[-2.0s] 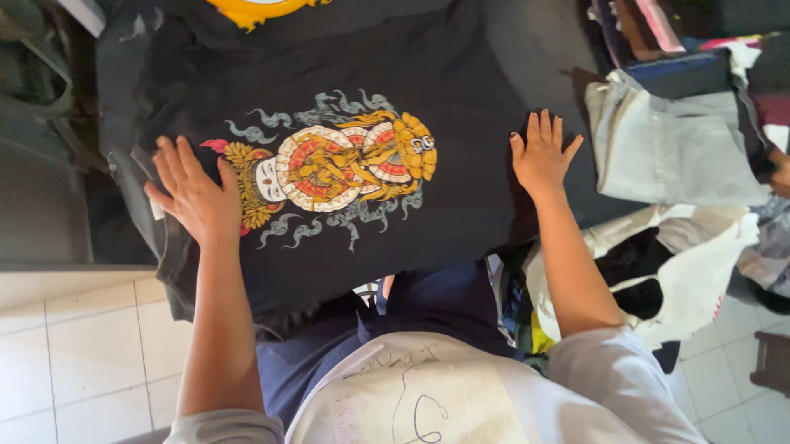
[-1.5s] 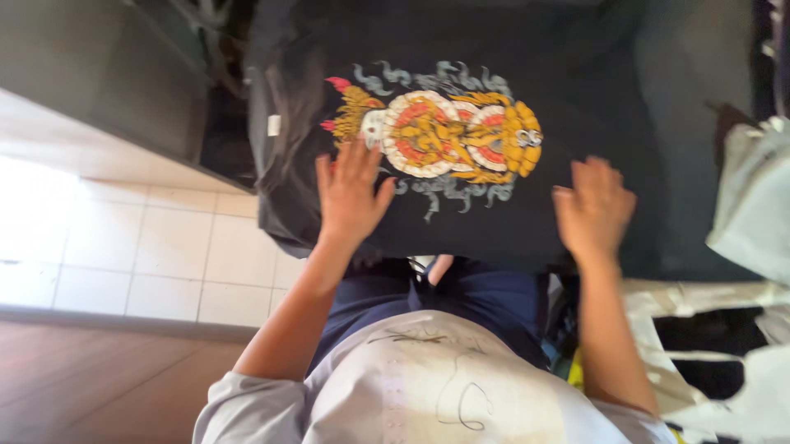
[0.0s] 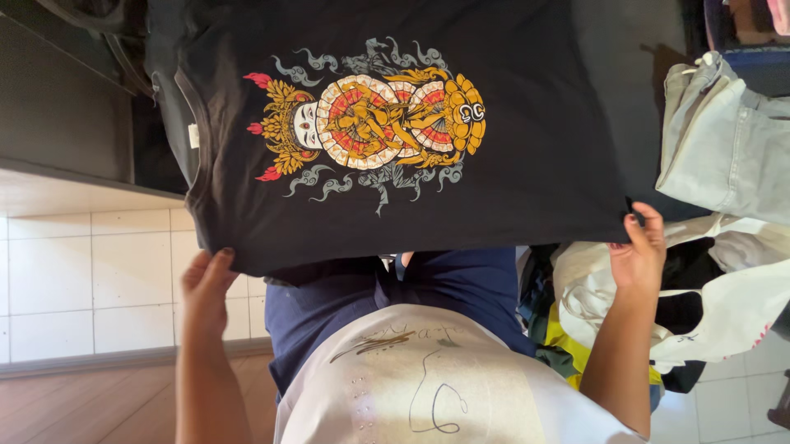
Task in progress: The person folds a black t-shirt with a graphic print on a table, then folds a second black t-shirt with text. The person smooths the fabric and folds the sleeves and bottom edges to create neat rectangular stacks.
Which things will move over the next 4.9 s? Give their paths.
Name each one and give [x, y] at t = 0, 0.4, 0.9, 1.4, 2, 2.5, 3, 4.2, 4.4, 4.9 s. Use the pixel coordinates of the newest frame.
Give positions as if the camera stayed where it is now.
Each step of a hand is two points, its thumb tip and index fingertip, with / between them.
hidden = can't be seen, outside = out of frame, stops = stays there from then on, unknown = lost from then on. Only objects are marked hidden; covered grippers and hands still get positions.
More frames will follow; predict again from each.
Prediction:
black t-shirt with graphic print: [401, 123] [397, 153] [381, 118] [378, 119] [378, 119] [378, 119] [367, 140] [388, 124] [387, 118] [378, 120]
left hand: [226, 253]/[229, 251] [182, 270]/[169, 241] [220, 178]/[132, 166] [401, 177]/[384, 137] [403, 186]/[391, 148] [228, 244]/[210, 230] [239, 160]/[239, 170] [192, 216]/[195, 216] [193, 208]/[178, 201] [320, 177]/[300, 141]
right hand: [629, 217]/[637, 205] [665, 230]/[676, 216] [567, 125]/[605, 88] [477, 160]/[488, 126] [538, 143]/[557, 114] [595, 132]/[624, 106] [339, 179]/[331, 169] [434, 206]/[448, 165] [450, 206]/[450, 184] [465, 205]/[461, 202]

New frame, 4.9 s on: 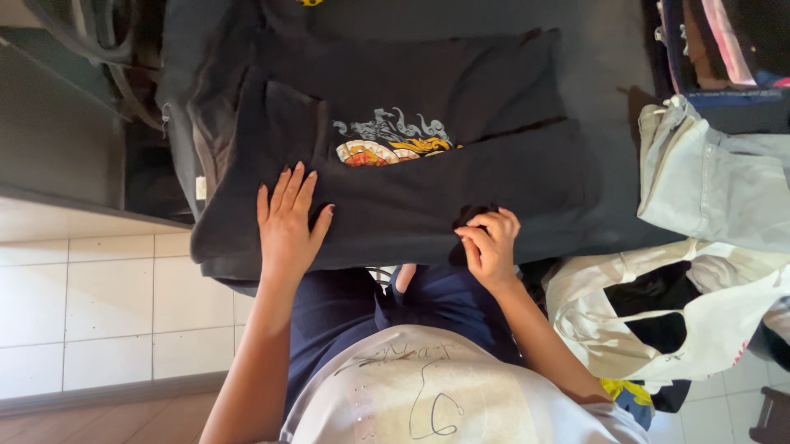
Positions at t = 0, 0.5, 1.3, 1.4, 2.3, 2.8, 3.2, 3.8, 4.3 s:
black t-shirt with graphic print: [389, 150] [389, 150] [389, 150] [389, 150] [371, 177] [382, 167] [389, 159] [389, 159] [396, 162]
left hand: [328, 206]/[310, 173] [404, 223]/[395, 181] [257, 229]/[214, 204] [234, 238]/[188, 217] [201, 205]/[261, 182] [247, 226]/[205, 185] [245, 220]/[201, 191] [293, 208]/[257, 170] [289, 246]/[262, 215]
right hand: [463, 232]/[460, 229] [443, 208]/[453, 170] [556, 143]/[574, 122] [551, 143]/[570, 121] [353, 223]/[337, 230] [354, 228]/[341, 235] [363, 213]/[341, 213] [500, 167]/[513, 135] [597, 214]/[604, 215]

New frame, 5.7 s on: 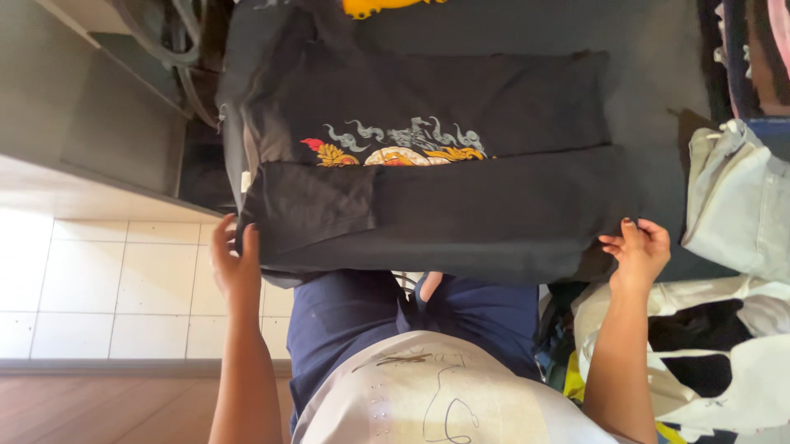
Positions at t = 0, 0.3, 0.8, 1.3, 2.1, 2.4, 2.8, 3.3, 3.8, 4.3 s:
black t-shirt with graphic print: [426, 158] [426, 165] [427, 163] [427, 163] [419, 171] [424, 180] [432, 193] [436, 173] [443, 212] [434, 206]
left hand: [252, 230]/[229, 219] [249, 245]/[238, 241] [342, 176]/[330, 145] [311, 117]/[277, 83] [266, 87]/[252, 71] [247, 133]/[241, 117] [253, 106]/[250, 94] [239, 95]/[233, 84] [253, 199]/[256, 189] [285, 164]/[272, 134]
right hand: [628, 222]/[638, 222] [645, 223]/[658, 220] [477, 171]/[480, 142] [571, 86]/[596, 67] [605, 99]/[610, 84] [643, 144]/[645, 128] [632, 113]/[639, 98] [655, 66]/[662, 53] [654, 206]/[651, 195] [564, 164]/[581, 138]

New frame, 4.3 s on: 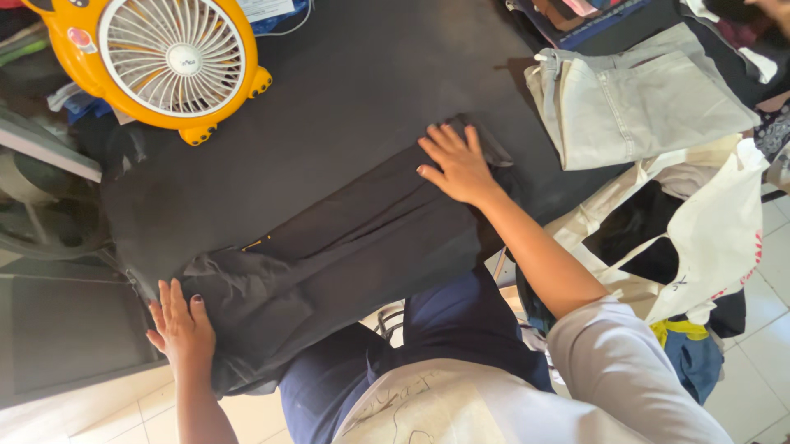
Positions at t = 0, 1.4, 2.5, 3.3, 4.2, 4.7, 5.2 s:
left hand: [197, 299]/[174, 281] [179, 334]/[152, 318] [222, 310]/[198, 313] [240, 339]/[219, 346] [239, 343]/[225, 350] [242, 338]/[228, 333] [250, 342]/[235, 345]
right hand: [423, 168]/[424, 140] [441, 145]/[449, 124] [273, 275]/[272, 269] [253, 324]/[235, 310] [296, 346]/[304, 337] [284, 318]/[282, 307] [289, 314]/[292, 305]

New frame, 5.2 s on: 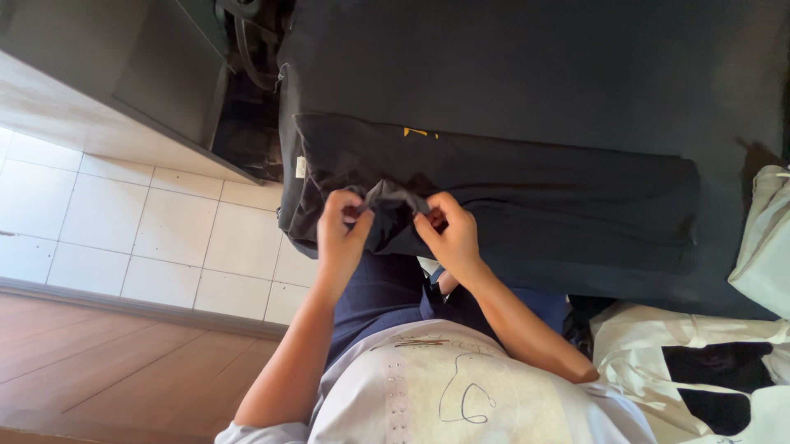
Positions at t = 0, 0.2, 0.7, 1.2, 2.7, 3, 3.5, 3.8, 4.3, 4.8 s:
left hand: [369, 211]/[358, 205] [337, 241]/[327, 233] [325, 280]/[327, 267] [335, 247]/[338, 235] [400, 195]/[384, 160] [414, 196]/[383, 155] [411, 197]/[393, 158] [400, 193]/[392, 159] [399, 186]/[389, 152] [396, 186]/[388, 151]
right hand: [415, 216]/[423, 210] [427, 246]/[435, 240] [428, 265]/[420, 257] [432, 254]/[425, 244] [419, 179]/[423, 162] [433, 156]/[441, 149] [436, 167]/[427, 158] [413, 215]/[417, 173] [607, 199]/[637, 177] [598, 250]/[601, 238]

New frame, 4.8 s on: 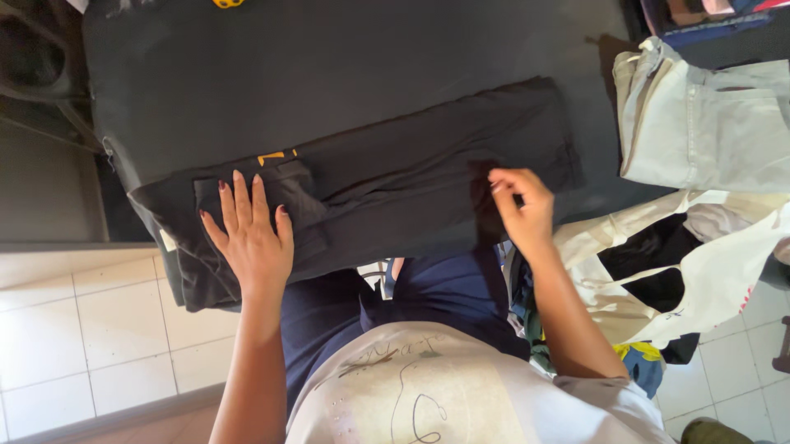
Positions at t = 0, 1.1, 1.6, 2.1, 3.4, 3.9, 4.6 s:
black t-shirt with graphic print: [368, 195] [368, 195] [355, 192] [347, 194] [364, 186] [366, 180] [378, 184]
left hand: [280, 210]/[255, 179] [402, 180]/[395, 128] [401, 177]/[394, 128] [400, 176]/[393, 127] [207, 268]/[206, 256] [206, 240]/[194, 240] [188, 204]/[191, 208]
right hand: [499, 185]/[496, 174] [455, 191]/[454, 181] [486, 178]/[484, 176] [525, 173]/[525, 164] [552, 177]/[542, 170] [580, 138]/[583, 140] [563, 102]/[563, 102]

